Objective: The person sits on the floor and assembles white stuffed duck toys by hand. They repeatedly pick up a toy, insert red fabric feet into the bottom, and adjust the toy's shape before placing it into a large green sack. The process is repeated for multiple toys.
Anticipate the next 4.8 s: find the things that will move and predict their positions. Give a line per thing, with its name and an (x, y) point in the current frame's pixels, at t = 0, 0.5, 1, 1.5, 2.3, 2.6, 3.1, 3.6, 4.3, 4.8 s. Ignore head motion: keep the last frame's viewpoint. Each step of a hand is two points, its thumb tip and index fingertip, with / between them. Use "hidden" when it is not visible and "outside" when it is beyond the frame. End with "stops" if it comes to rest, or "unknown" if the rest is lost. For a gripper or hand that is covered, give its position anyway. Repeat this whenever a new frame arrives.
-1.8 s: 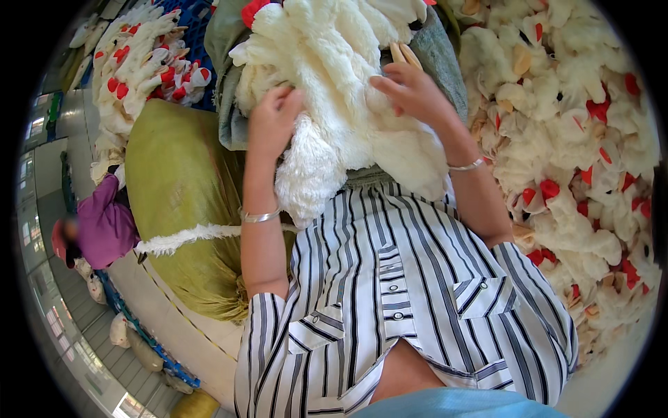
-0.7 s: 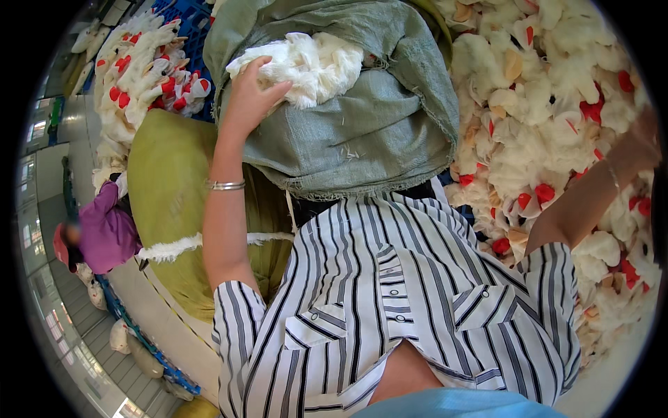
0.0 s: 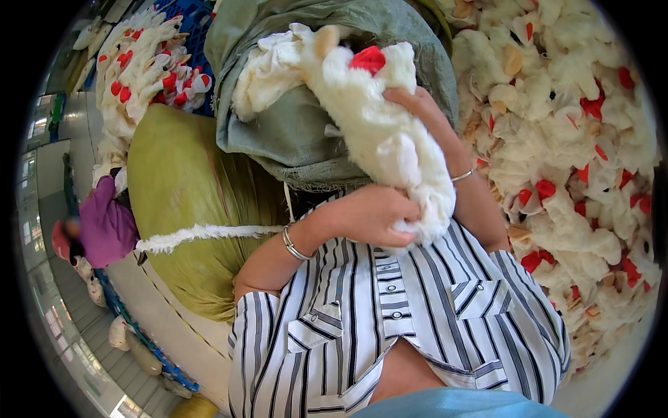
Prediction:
white plush toy skin with red feet: (384, 136) (394, 142) (359, 137) (345, 123) (342, 150) (359, 157) (345, 161) (343, 149) (325, 152) (335, 147)
left hand: (405, 235)/(407, 224) (324, 97)/(342, 89) (299, 96)/(319, 77) (150, 119)/(164, 97) (239, 143)/(243, 135) (355, 129)/(343, 107) (323, 81)/(335, 100) (312, 106)/(325, 116) (284, 92)/(312, 95) (276, 98)/(301, 94)
right hand: (391, 91)/(376, 88) (402, 138)/(390, 119) (414, 103)/(383, 76) (468, 30)/(455, 24) (394, 62)/(387, 64) (381, 42)/(373, 42) (334, 131)/(338, 115) (350, 115)/(367, 103) (316, 153)/(340, 144) (359, 117)/(357, 121)

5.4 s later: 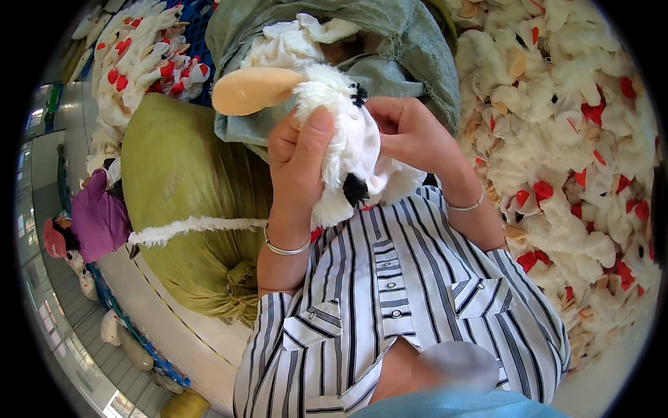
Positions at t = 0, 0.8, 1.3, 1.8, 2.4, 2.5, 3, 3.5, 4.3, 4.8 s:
white plush toy skin with red feet: (344, 146) (360, 121) (330, 105) (332, 100) (328, 99) (338, 104) (330, 105) (332, 94) (334, 98) (336, 109)
left hand: (316, 106)/(343, 108) (265, 80)/(269, 92) (292, 69)/(291, 66) (329, 132)/(326, 131) (375, 106)/(367, 88) (369, 98)/(360, 80) (364, 100)/(355, 92) (360, 105)/(354, 96) (357, 105)/(356, 84) (321, 99)/(307, 91)
right hand: (357, 140)/(359, 132) (468, 121)/(452, 114) (359, 105)/(354, 80) (392, 98)/(389, 86) (396, 78)/(394, 68) (391, 78)/(391, 71) (386, 95)/(390, 84) (373, 101)/(375, 84) (371, 100)/(364, 90) (396, 78)/(398, 65)

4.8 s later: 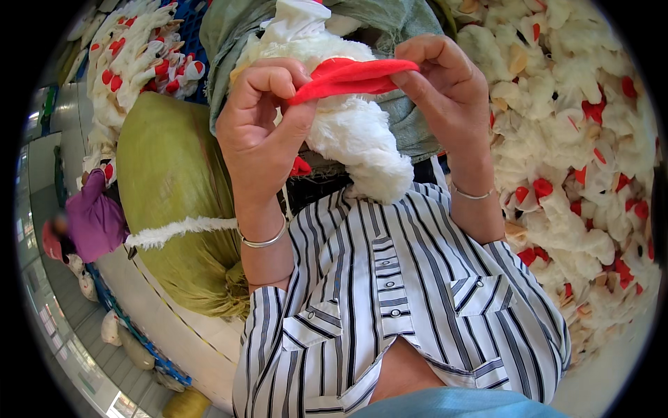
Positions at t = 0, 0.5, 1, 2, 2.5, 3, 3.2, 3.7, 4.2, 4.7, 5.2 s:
white plush toy skin with red feet: (334, 107) (332, 92) (326, 99) (330, 93) (329, 93) (326, 89) (329, 89) (331, 89) (332, 88) (334, 85) (326, 85)
left hand: (319, 97)/(305, 89) (347, 105)/(353, 79) (233, 146)/(223, 136) (340, 142)/(327, 113) (345, 152)/(321, 143) (331, 136)/(307, 136) (326, 135)/(304, 132) (338, 141)/(322, 127) (332, 132)/(318, 120) (348, 138)/(332, 127) (355, 130)/(341, 108)
right hand: (397, 75)/(399, 62) (395, 108)/(388, 90) (459, 71)/(447, 64) (355, 127)/(355, 109) (372, 118)/(362, 107) (365, 120)/(361, 103) (357, 126)/(366, 111) (362, 127)/(360, 98) (359, 129)/(359, 111) (382, 111)/(404, 111) (349, 121)/(362, 122)

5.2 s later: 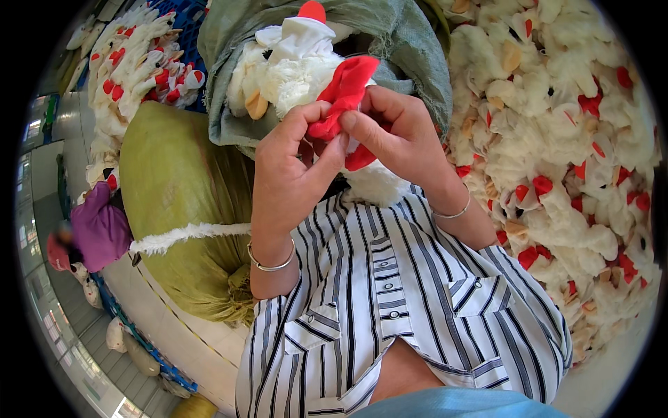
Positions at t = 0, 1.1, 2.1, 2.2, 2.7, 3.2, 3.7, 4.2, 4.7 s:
left hand: (346, 135)/(332, 113) (322, 135)/(319, 117) (325, 173)/(316, 163) (323, 178)/(320, 164) (278, 151)/(273, 150) (296, 156)/(287, 131) (309, 141)/(299, 117) (296, 133)/(288, 123) (319, 141)/(311, 134)
right hand: (338, 126)/(352, 127) (350, 133)/(344, 126) (346, 137)/(337, 105) (347, 140)/(337, 117) (345, 152)/(338, 141) (354, 137)/(352, 126) (357, 131)/(356, 120) (362, 117)/(363, 100) (343, 146)/(348, 131)

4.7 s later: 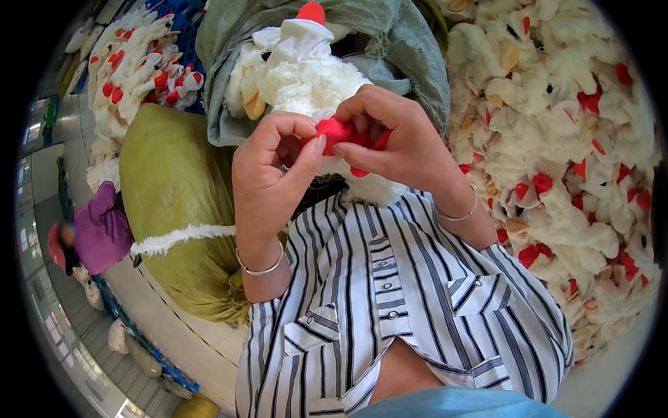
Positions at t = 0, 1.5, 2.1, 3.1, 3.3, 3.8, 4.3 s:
left hand: (318, 141)/(310, 134) (325, 150)/(313, 143) (330, 156)/(322, 142) (324, 147)/(311, 135) (326, 147)/(314, 134) (315, 145)/(321, 134) (300, 139)/(287, 129)
right hand: (342, 145)/(348, 131) (348, 149)/(349, 139) (344, 153)/(351, 139) (368, 125)/(343, 122) (364, 130)/(340, 126) (344, 144)/(336, 128) (361, 127)/(363, 123)

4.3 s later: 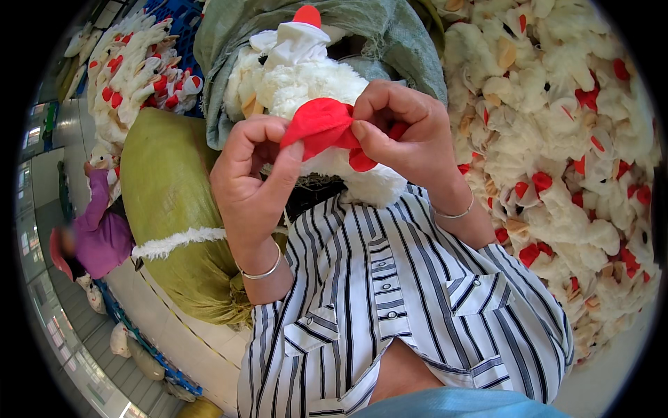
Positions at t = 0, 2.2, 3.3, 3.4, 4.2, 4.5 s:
white plush toy skin with red feet: (322, 96) (298, 73) (308, 105) (306, 110) hidden hidden
white plush toy skin with red feet: hidden (242, 91) (242, 91) (242, 91) (289, 47) (300, 51)
left hand: (296, 141)/(284, 132) (148, 71)/(156, 59) (223, 153)/(230, 165) (279, 186)/(275, 192) (277, 75)/(269, 64) (297, 83)/(271, 56)
right hand: (357, 128)/(359, 124) outside (402, 114)/(409, 121) (382, 102)/(385, 106) unknown

